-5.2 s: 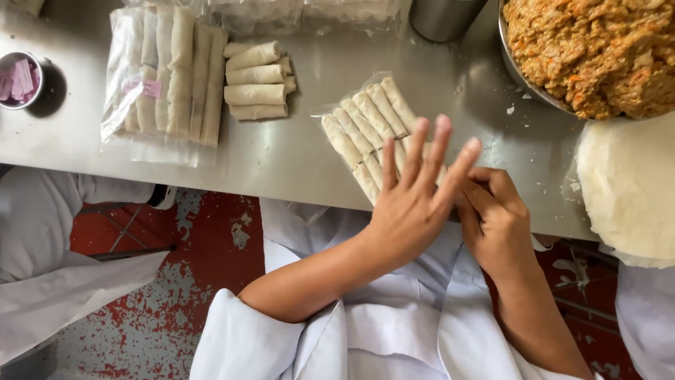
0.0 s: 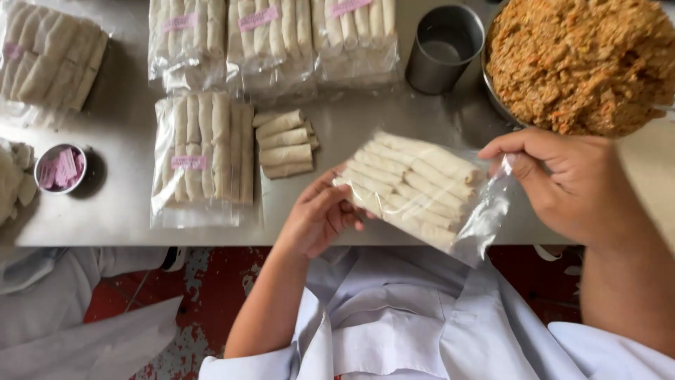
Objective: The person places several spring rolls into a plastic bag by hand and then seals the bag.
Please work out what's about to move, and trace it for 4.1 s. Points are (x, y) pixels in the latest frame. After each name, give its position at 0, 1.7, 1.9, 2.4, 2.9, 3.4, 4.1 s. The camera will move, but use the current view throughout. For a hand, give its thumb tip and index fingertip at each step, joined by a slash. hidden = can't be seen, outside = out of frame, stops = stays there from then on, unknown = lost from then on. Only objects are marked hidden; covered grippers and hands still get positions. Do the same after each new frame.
filled bag of spring rolls: (413, 190) (406, 174) (403, 172) (403, 172) (403, 172) (399, 167) (397, 165)
pink paper label: hidden hidden hidden (463, 241) (471, 247) (500, 173) (433, 187)
left hand: (348, 188)/(365, 170) (389, 210)/(392, 188) (430, 215)/(445, 199) (452, 247)/(454, 239) (462, 239)/(465, 240) (454, 196)/(451, 197) (463, 218)/(480, 196)

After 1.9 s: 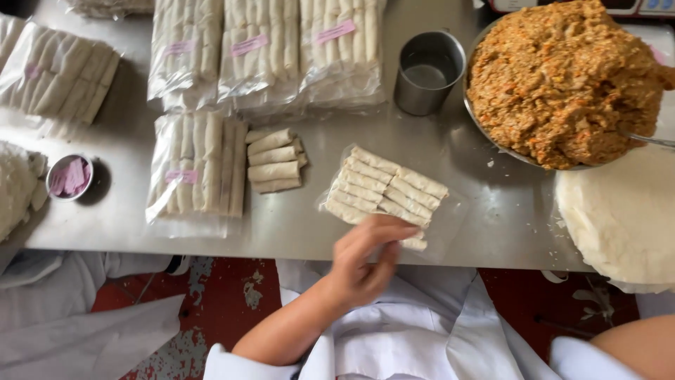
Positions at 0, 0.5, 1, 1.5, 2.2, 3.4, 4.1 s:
filled bag of spring rolls: (386, 197) (386, 197) (386, 197) (381, 194) (378, 192) (364, 208) (375, 244)
pink paper label: hidden (435, 271) (444, 278) (479, 203) (416, 214) (376, 214) (383, 253)
left hand: (400, 245)/(415, 232) (424, 277)/(429, 268) (433, 270)/(435, 272) (433, 224)/(428, 226) (437, 248)/(451, 228) (390, 256)/(392, 266) (370, 345)/(387, 322)
right hand: (572, 239)/(566, 239) (439, 268)/(429, 277) (440, 284)/(440, 275) (481, 203)/(483, 200) (440, 237)/(431, 223) (445, 276)/(420, 293) (444, 286)/(404, 279)

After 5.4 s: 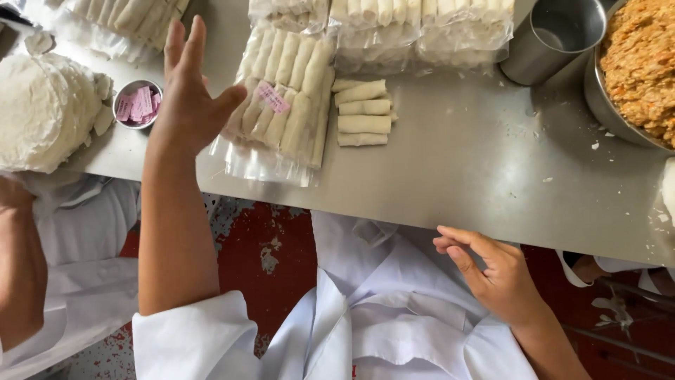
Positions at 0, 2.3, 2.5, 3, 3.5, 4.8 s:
clear plastic bag: hidden hidden hidden hidden outside (487, 169)
left hand: (244, 92)/(196, 18) outside outside (568, 228)/(569, 210) outside (457, 159)/(466, 147)
right hand: (452, 252)/(442, 232) outside outside outside (655, 257)/(647, 268) (556, 168)/(578, 138)

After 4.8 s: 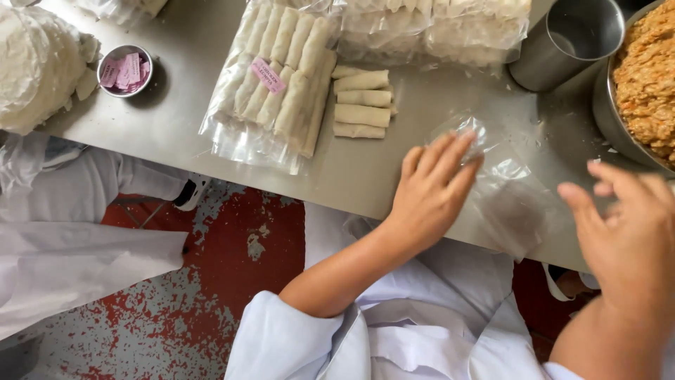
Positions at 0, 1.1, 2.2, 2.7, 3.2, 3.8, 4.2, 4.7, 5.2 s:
clear plastic bag: (496, 185) (479, 172) stops
spring roll: (362, 115) (363, 116) (362, 157) (387, 161) (436, 176) (346, 182) (373, 180) (333, 191) (369, 210)
spring roll: (364, 98) (364, 98) (366, 101) (407, 151) (457, 164) (358, 170) (388, 168) (342, 179) (384, 197)
spring roll: (362, 80) (362, 80) (362, 80) (362, 80) (362, 80) (352, 74) (401, 149) (346, 164) (398, 187)
spring roll: (346, 71) (346, 71) (346, 71) (346, 71) (346, 71) (346, 71) (346, 71) (358, 79) (400, 171)
left hand: (465, 170)/(477, 159) (358, 152)/(354, 127) (355, 148)/(365, 127) (402, 163)/(405, 134) (458, 195)/(436, 136) (337, 148)/(350, 130) (406, 164)/(390, 124) (336, 159)/(335, 140) (401, 194)/(394, 153)
right hand: (566, 190)/(593, 162) (381, 136)/(378, 110) (383, 112)/(382, 93) (412, 176)/(416, 156) (442, 196)/(464, 165) (374, 72)/(366, 64) (411, 165)/(407, 136) (376, 84)/(375, 68) (433, 181)/(414, 160)

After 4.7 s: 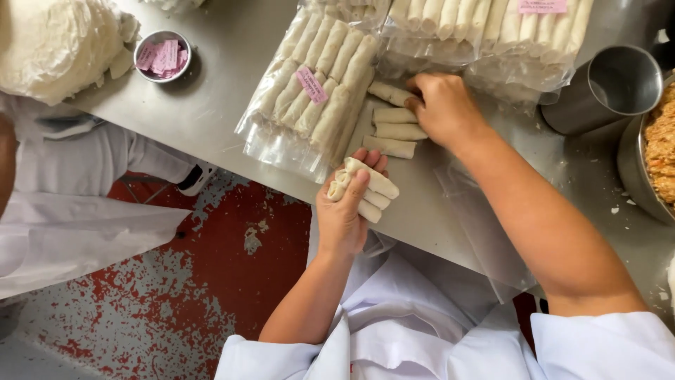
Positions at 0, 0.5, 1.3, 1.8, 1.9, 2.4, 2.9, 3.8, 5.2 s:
clear plastic bag: (483, 227) (483, 227) (483, 227) (483, 227) (483, 227) (483, 227) (483, 227) (548, 220) (546, 251)
spring roll: (356, 203) (396, 227) (349, 245) (380, 226) (413, 245) (467, 272) outside (556, 304) (487, 259)
spring roll: (366, 192) (410, 218) (359, 239) (396, 219) (432, 240) (491, 271) outside (581, 306) (504, 255)
spring roll: (372, 178) (427, 211) (367, 229) (412, 213) (451, 238) (514, 273) outside (600, 312) (518, 251)
spring roll: (392, 94) (439, 200) (375, 218) (427, 212) (473, 243) (551, 288) outside (639, 326) (538, 253)
spring roll: (395, 115) (395, 115) (402, 119) (434, 198) (492, 234) (561, 279) outside (647, 328) (548, 249)
left hand: (366, 172)/(364, 152) (431, 218)/(427, 176) (354, 219)/(355, 192) (414, 220)/(410, 184) (460, 253)/(457, 210) (529, 283)/(525, 242) outside (540, 263)/(536, 275) (581, 317)/(638, 305)
right hand: (408, 101)/(409, 85) (464, 210)/(450, 187) (421, 118)/(419, 87) (448, 216)/(446, 195) (492, 247)/(493, 225) (571, 309)/(565, 259) outside (571, 335)/(639, 316) (530, 282)/(568, 250)

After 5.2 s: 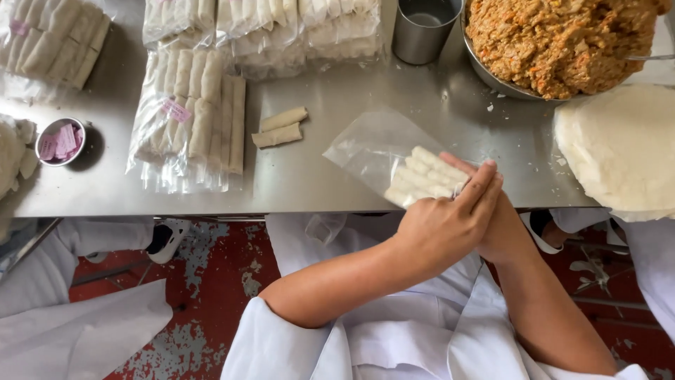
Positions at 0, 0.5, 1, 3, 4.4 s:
clear plastic bag: (392, 158) (408, 126) (385, 144) (373, 140) (378, 138)
spring roll: (401, 196) (379, 129) hidden (347, 158) (349, 132)
spring roll: (411, 186) (390, 118) hidden (353, 144) (361, 126)
spring roll: (421, 177) (402, 109) hidden (360, 135) (372, 122)
spring roll: (430, 170) (413, 103) hidden (367, 125) (383, 116)
spring roll: (439, 164) (423, 96) hidden (374, 116) (394, 112)
spring roll: (283, 118) (283, 118) (283, 118) (567, 161) (408, 126)
left hand: (466, 204)/(498, 172) (477, 224)/(513, 199) (385, 157)/(377, 124) (433, 176)/(439, 151) (422, 178)/(426, 124)
right hand: (439, 198)/(454, 157) (403, 140)/(431, 91) (411, 165)/(411, 125) (608, 171)/(601, 151) (427, 185)/(432, 191)

